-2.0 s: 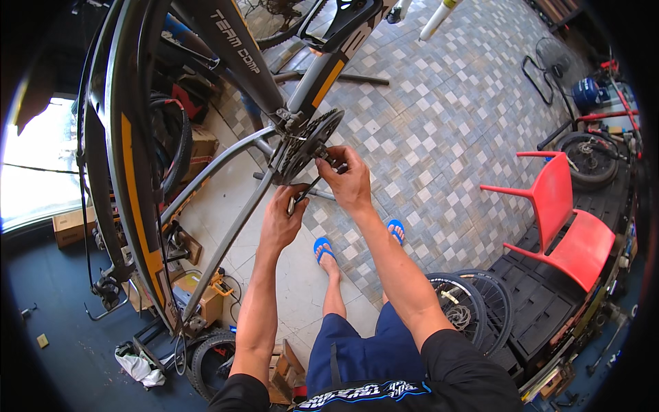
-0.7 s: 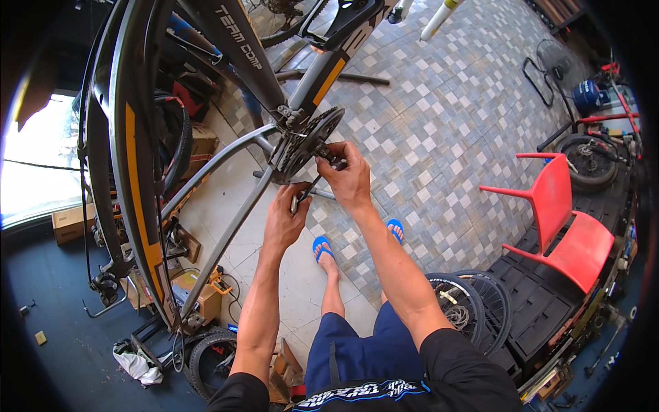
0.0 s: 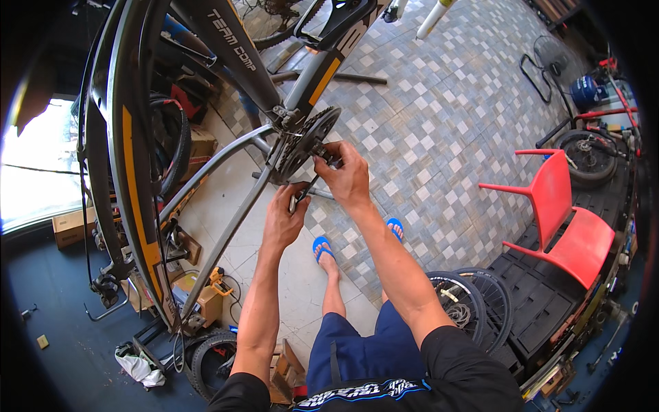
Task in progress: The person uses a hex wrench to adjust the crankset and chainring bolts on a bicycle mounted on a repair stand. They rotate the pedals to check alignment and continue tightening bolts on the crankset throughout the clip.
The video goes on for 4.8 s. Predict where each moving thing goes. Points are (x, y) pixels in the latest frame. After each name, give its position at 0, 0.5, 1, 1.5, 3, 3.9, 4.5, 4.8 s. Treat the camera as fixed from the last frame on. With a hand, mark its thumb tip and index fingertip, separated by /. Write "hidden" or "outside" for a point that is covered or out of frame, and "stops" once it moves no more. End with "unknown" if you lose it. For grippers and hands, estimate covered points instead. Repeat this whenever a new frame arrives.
right hand: (318, 158)/(327, 151) (319, 154)/(325, 151) (321, 146)/(316, 162) (318, 160)/(328, 154) stops

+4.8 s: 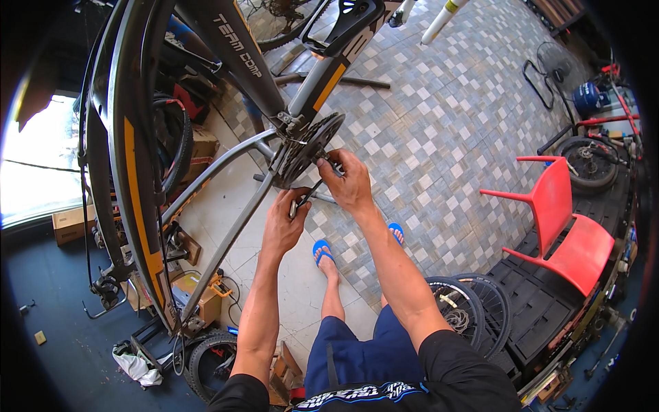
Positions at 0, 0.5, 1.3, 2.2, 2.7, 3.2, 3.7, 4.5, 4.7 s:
small metal crank puller tool: (333, 164) (329, 161) (323, 164) (322, 171) (315, 166) (327, 161) (328, 167) (331, 158) (337, 157)
black crank arm with pedal: (303, 200) (303, 200) (308, 201) (301, 211) (290, 228) (296, 217) (298, 226) stops
left hand: (308, 204)/(306, 191) (308, 205)/(306, 191) (311, 213)/(307, 202) (299, 195)/(297, 185) (301, 211)/(293, 209) (304, 206)/(302, 206) stops
right hand: (320, 163)/(328, 161) (321, 158)/(327, 163) (324, 153)/(319, 171) (324, 157)/(314, 177) (311, 152)/(307, 171) (326, 145)/(318, 166) (324, 144)/(317, 166) (316, 160)/(327, 156) (321, 161)/(331, 153)

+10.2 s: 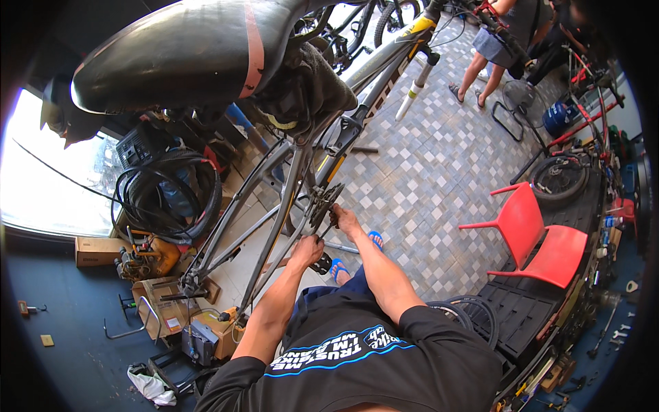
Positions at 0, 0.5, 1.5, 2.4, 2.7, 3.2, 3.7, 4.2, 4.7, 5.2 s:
adjustable wrench: hidden hidden hidden hidden hidden hidden hidden (327, 252) (317, 257) (324, 280)
left hand: (323, 241)/(317, 242) (323, 241)/(318, 242) (325, 241)/(320, 242) (325, 241)/(319, 243) (325, 241)/(318, 243) (325, 241)/(318, 241) (324, 242)/(317, 242) (328, 236)/(319, 241) (329, 229)/(316, 238) (326, 220)/(314, 235)
right hand: (333, 201)/(328, 216) (328, 212)/(336, 207) (333, 202)/(329, 215) (332, 206)/(328, 214) (335, 206)/(329, 213) (336, 204)/(331, 212) (335, 204)/(331, 211) (330, 237)/(322, 247) (301, 263)/(306, 262) (323, 260)/(319, 257)

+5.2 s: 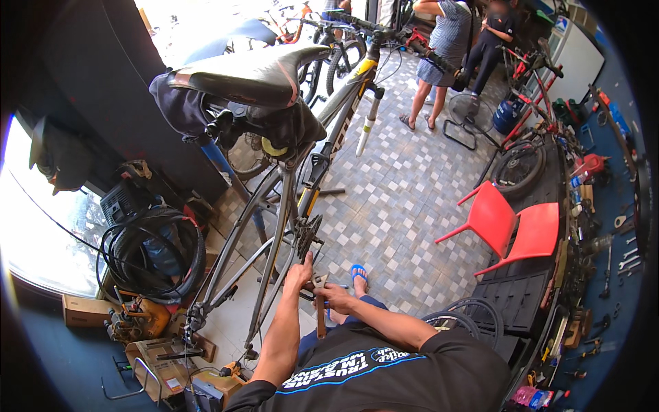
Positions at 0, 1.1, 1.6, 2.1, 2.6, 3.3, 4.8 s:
black crank arm with pedal: (306, 285) (306, 290) (304, 282) (305, 273) (305, 279) (300, 302) (309, 266)
adjustable wrench: (320, 307) (372, 220) (345, 211) (332, 218) (331, 223) (334, 234) (338, 217)
left hand: (311, 252)/(301, 270) (297, 283)/(292, 277) (308, 273)/(285, 276) (317, 268)/(298, 271) (316, 274)/(297, 277) (310, 297)/(294, 302) (325, 257)/(300, 268)
right hand: (314, 288)/(311, 287) (350, 221)/(356, 228) (335, 227)/(333, 224) (324, 236)/(323, 235) (322, 239)/(323, 239) (337, 223)/(340, 224) (351, 211)/(350, 210)

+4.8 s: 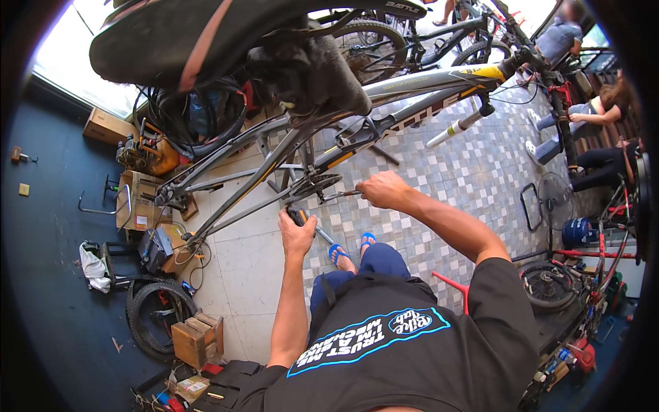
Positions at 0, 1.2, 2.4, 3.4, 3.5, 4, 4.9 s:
black crank arm with pedal: (295, 213) (291, 221) (300, 215) (288, 224) (288, 224) (277, 230) (313, 221)
left hand: (314, 218)/(288, 209) (306, 227)/(283, 216) (317, 221)/(289, 211) (304, 231)/(278, 219) (303, 231)/(277, 219) (289, 236)/(263, 229) (323, 218)/(316, 219)
right hand: (370, 197)/(370, 195) (348, 197)/(350, 198) (360, 196)/(361, 197) (351, 197)/(355, 198) (351, 198)/(355, 197) (362, 192)/(366, 194) (344, 205)/(345, 202)

